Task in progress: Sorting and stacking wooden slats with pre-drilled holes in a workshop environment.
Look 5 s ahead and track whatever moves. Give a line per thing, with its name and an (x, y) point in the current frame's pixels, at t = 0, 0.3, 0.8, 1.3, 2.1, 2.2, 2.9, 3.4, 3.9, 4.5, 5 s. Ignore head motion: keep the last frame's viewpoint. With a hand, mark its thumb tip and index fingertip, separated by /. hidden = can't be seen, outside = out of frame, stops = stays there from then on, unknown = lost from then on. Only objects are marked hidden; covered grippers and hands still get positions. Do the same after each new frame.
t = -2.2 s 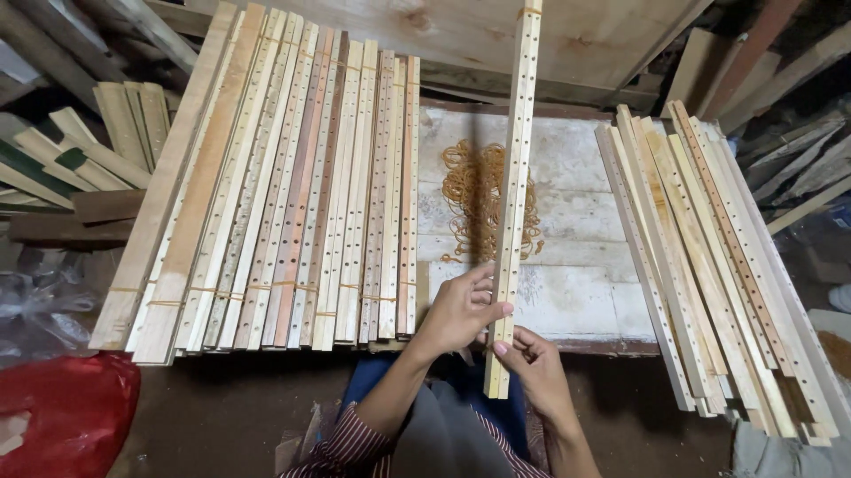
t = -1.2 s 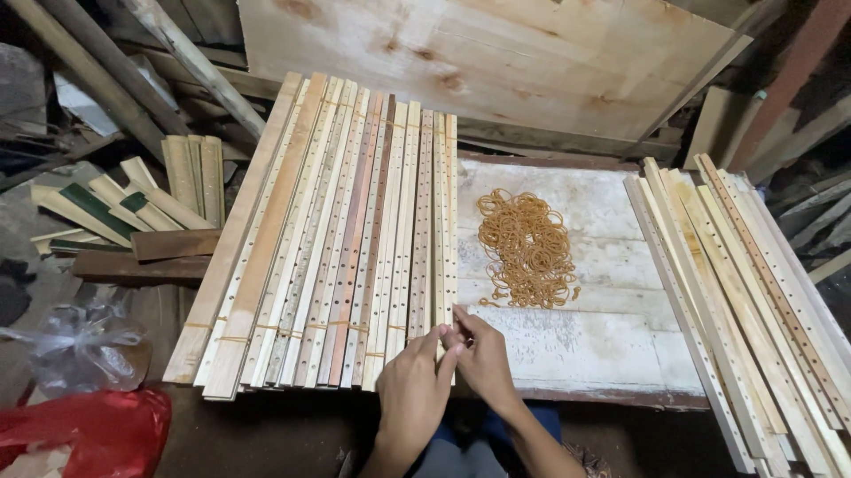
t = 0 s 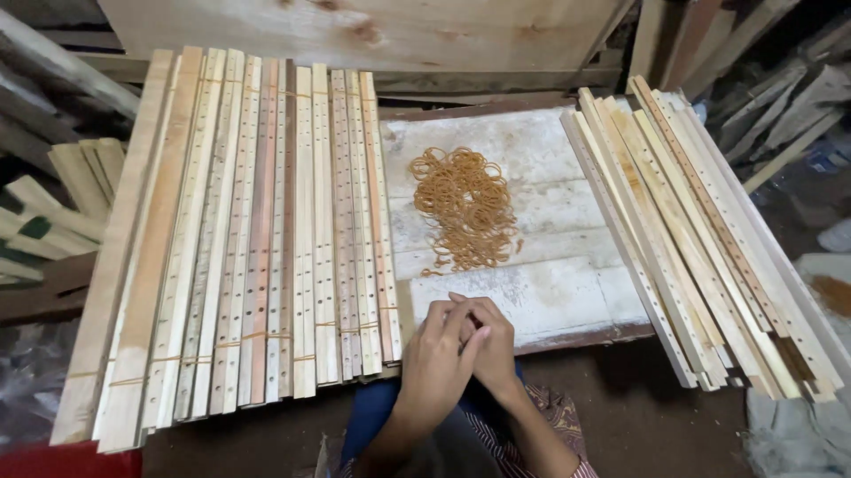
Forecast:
pinkish drilled wooden slat: (622, 242) (622, 242) (620, 232) (600, 226) (536, 233) (538, 235) (538, 235) (536, 244) (538, 244) (656, 241) (470, 267)
cream drilled wooden slat: hidden (639, 236) (639, 236) (639, 236) (635, 232) (637, 230) (577, 226) (541, 242) (546, 244) (660, 250) (471, 277)
left hand: (486, 331)/(472, 300) (591, 336)/(583, 318) (642, 320)/(637, 298) (631, 305)/(624, 278) (569, 299)/(560, 267) (591, 306)/(583, 274) (586, 296)/(568, 265) (543, 296)/(541, 276) (553, 295)/(535, 292) (534, 353)/(533, 334) (338, 312)/(356, 258)
right hand: (462, 320)/(450, 304) (601, 317)/(603, 305) (644, 336)/(655, 318) (628, 336)/(633, 309) (640, 306)/(652, 295) (663, 315)/(682, 296) (576, 328)/(589, 300) (538, 321)/(551, 295) (541, 318)/(548, 297) (624, 265)/(619, 241) (672, 270)/(663, 245)

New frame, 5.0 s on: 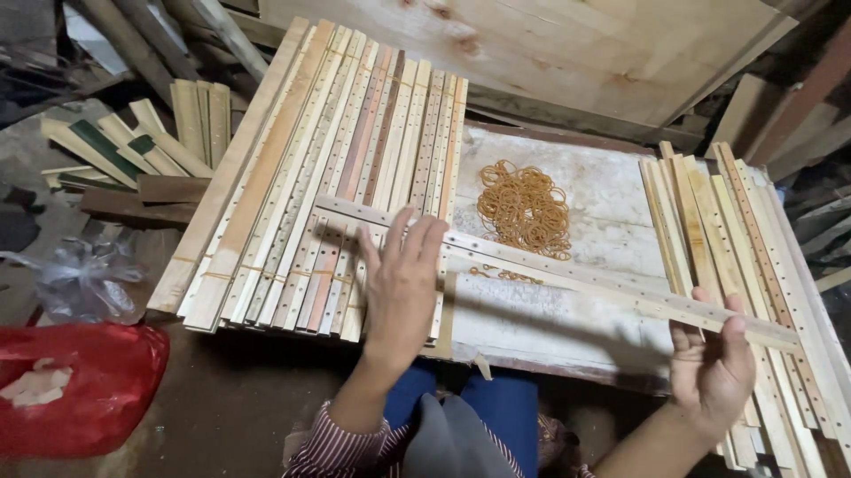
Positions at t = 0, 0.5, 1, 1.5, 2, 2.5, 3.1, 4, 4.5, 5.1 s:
pinkish drilled wooden slat: (539, 264) (359, 243) (354, 237) (353, 241) (357, 240) (355, 239) (354, 239) (362, 244) (435, 146) (584, 160)
cream drilled wooden slat: (536, 275) (357, 252) (350, 248) (348, 250) (352, 250) (350, 249) (350, 249) (357, 254) (426, 154) (572, 159)
orange rubber band: hidden hidden hidden hidden (541, 236) (561, 233) (586, 268) (560, 294) (545, 297) (561, 330)
left hand: (413, 268)/(446, 224) (247, 267)/(273, 224) (516, 286)/(515, 246) (511, 292)/(506, 267) (513, 290)/(508, 266) (517, 290)/(508, 266) (518, 285)/(512, 263) (538, 293)/(544, 271) (538, 286)/(582, 270) (586, 278)/(582, 264)
right hand: (736, 320)/(730, 295) (559, 272)/(572, 254) (559, 272)/(572, 259) (575, 254)/(577, 245) (532, 236)/(535, 231) (553, 227)/(561, 226) (595, 264)/(602, 260) (604, 312)/(590, 310) (570, 329)/(566, 310) (557, 338)/(558, 320)

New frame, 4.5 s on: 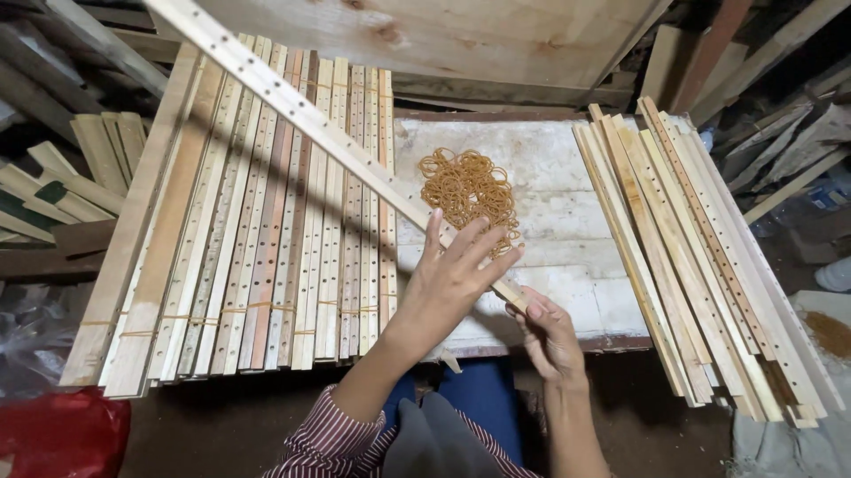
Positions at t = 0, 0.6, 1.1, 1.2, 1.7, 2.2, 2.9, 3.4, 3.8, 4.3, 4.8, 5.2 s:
pinkish drilled wooden slat: (356, 150) (507, 141) (529, 169) (530, 171) (533, 173) (550, 184) (616, 303) (284, 270) (264, 267) (257, 269) (266, 268) (270, 267)
cream drilled wooden slat: (350, 159) (496, 141) (518, 169) (520, 171) (523, 173) (540, 181) (616, 291) (283, 258) (264, 258) (257, 260) (266, 257) (269, 256)
orange rubber band: (495, 283) (514, 314) (507, 326) (508, 327) (508, 337) (504, 339) (293, 304) (78, 269) (68, 259) stops
orange rubber band: hidden hidden hidden hidden hidden hidden hidden hidden hidden (502, 224) (516, 231) (524, 258)
left hand: (481, 276)/(519, 254) (526, 260)/(522, 246) (523, 283)/(522, 266) (523, 283)/(522, 270) (525, 289)/(528, 268) (525, 301)/(527, 285) (489, 331)/(497, 303) (184, 293)/(203, 256) (384, 281)/(392, 246) (454, 288)/(444, 262) (455, 283)/(445, 256) (459, 283)/(451, 253)
right hand: (527, 308)/(521, 289) (512, 321)/(512, 302) (501, 327)/(487, 323) (507, 324)/(488, 313) (491, 343)/(475, 343) (493, 338)/(472, 341) (654, 291)/(653, 268) (519, 259)/(528, 239) (487, 264)/(496, 250) (500, 223)/(501, 216) (511, 228)/(522, 224) (522, 267)/(530, 254)

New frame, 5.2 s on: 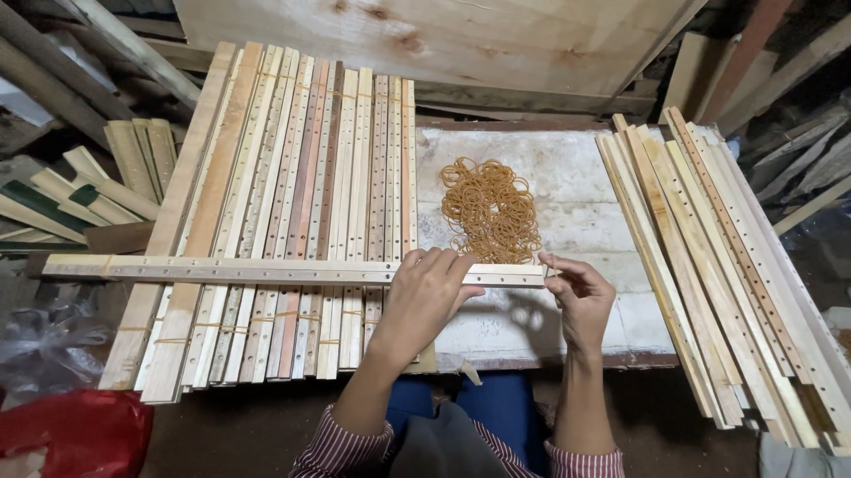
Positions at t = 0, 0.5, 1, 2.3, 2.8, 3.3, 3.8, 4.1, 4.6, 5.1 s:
pinkish drilled wooden slat: (295, 275) (312, 277) (310, 285) (519, 179) (495, 195) (471, 206) (470, 206) (425, 231) (383, 216) (379, 210)
cream drilled wooden slat: (295, 264) (311, 269) (310, 276) (510, 180) (487, 196) (463, 207) (459, 207) (415, 235) (374, 219) (372, 215)
orange rubber band: (108, 266) (118, 270) (119, 267) hidden hidden hidden (460, 43) (410, 89) (368, 94) (371, 93)
orange rubber band: (547, 270) (488, 295) (520, 300) (510, 328) (495, 347) (476, 350) (464, 352) (430, 345) (410, 336) (390, 328)
left hand: (481, 294)/(473, 264) (496, 298)/(503, 264) (494, 315)/(499, 292) (526, 301)/(496, 263) (511, 315)/(499, 292) (490, 319)/(479, 298) (480, 320)/(474, 297) (440, 309)/(416, 279) (393, 304)/(373, 293) (393, 311)/(374, 298)
right hand: (545, 279)/(553, 265) (466, 329)/(463, 329) (572, 304)/(543, 296) (510, 335)/(517, 306) (499, 343)/(483, 333) (477, 335)/(461, 346) (459, 349)/(452, 331) (428, 346)/(438, 307) (388, 314)/(394, 279) (378, 315)/(381, 273)

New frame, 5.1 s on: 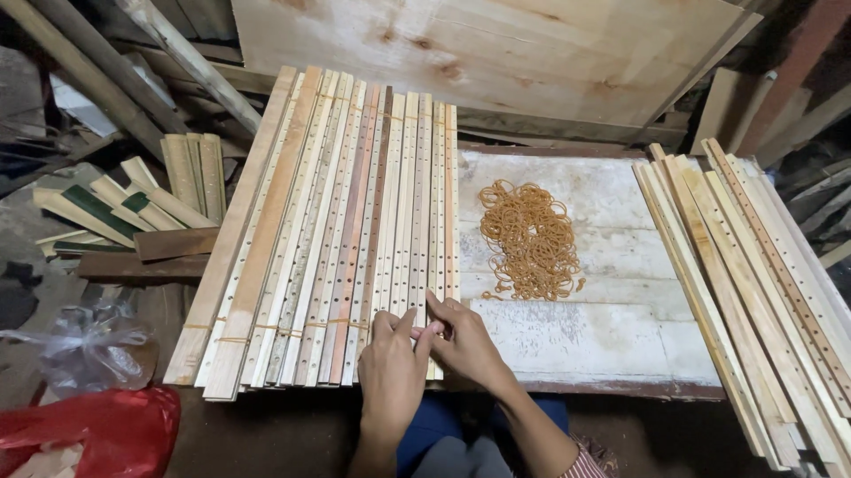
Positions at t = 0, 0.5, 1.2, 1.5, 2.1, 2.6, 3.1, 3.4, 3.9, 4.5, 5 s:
pair of yellow and tan slats: hidden (712, 292) (705, 280) (708, 286) (718, 287) (716, 282) (705, 282) (707, 280) (707, 287) (716, 291) (664, 362)
orange rubber band: (429, 344) (410, 335) (410, 335) (410, 335) (410, 335) (410, 335) (410, 335) (410, 335) (410, 335) (410, 335) hidden
left hand: (437, 327)/(417, 313) (569, 367)/(562, 342) (687, 409)/(680, 401) (701, 416)/(696, 415) (739, 393)/(716, 367) (766, 389)/(741, 372) (743, 371)/(724, 382) (743, 371)/(726, 380) (734, 364)/(699, 385) (677, 400)/(660, 380) (500, 357)/(540, 318)
right hand: (418, 331)/(422, 290) (544, 349)/(535, 345) (741, 428)/(762, 433) (749, 433)/(787, 447) (752, 442)/(771, 440) (755, 418)/(777, 413) (744, 425)/(768, 426) (735, 416)/(768, 425) (723, 413)/(745, 413) (673, 370)/(664, 347) (821, 389)/(807, 354)

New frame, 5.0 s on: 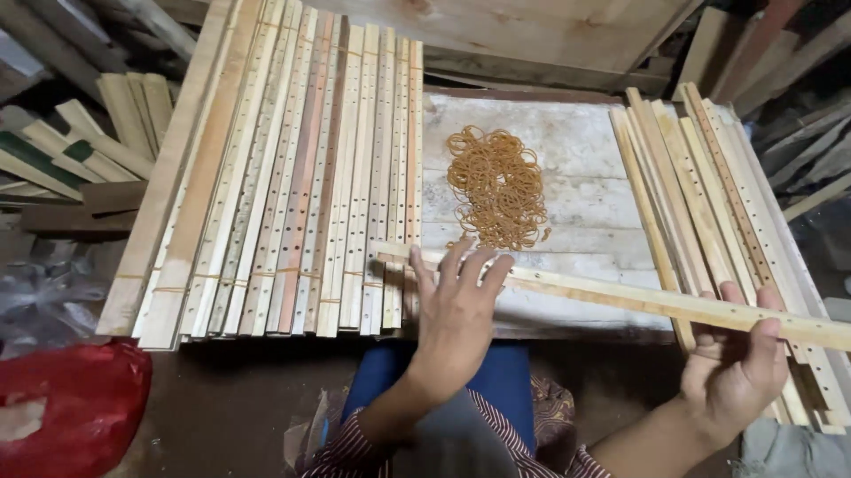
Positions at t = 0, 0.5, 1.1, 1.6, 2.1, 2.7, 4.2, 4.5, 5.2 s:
pair of yellow and tan slats: (625, 297) (403, 250) (352, 251) (334, 255) (339, 257) (338, 251) (400, 156) (518, 153) (558, 187)
orange rubber band: hidden hidden hidden hidden (535, 201) (563, 228) (556, 308) (556, 302) (540, 317)
left hand: (467, 299)/(508, 259) (276, 284)/(307, 229) (472, 252)/(465, 216) (519, 271)/(508, 248) (521, 275)/(514, 254) (526, 269)/(513, 247) (551, 284)/(556, 284) (552, 269)/(522, 203) (558, 284)/(549, 255)
right hand: (774, 322)/(766, 291) (615, 264)/(630, 248) (564, 255)/(570, 241) (556, 255)/(565, 240) (526, 201)/(529, 196) (579, 225)/(571, 219) (565, 329)/(558, 307) (560, 323)/(556, 306) (539, 321)/(533, 299)

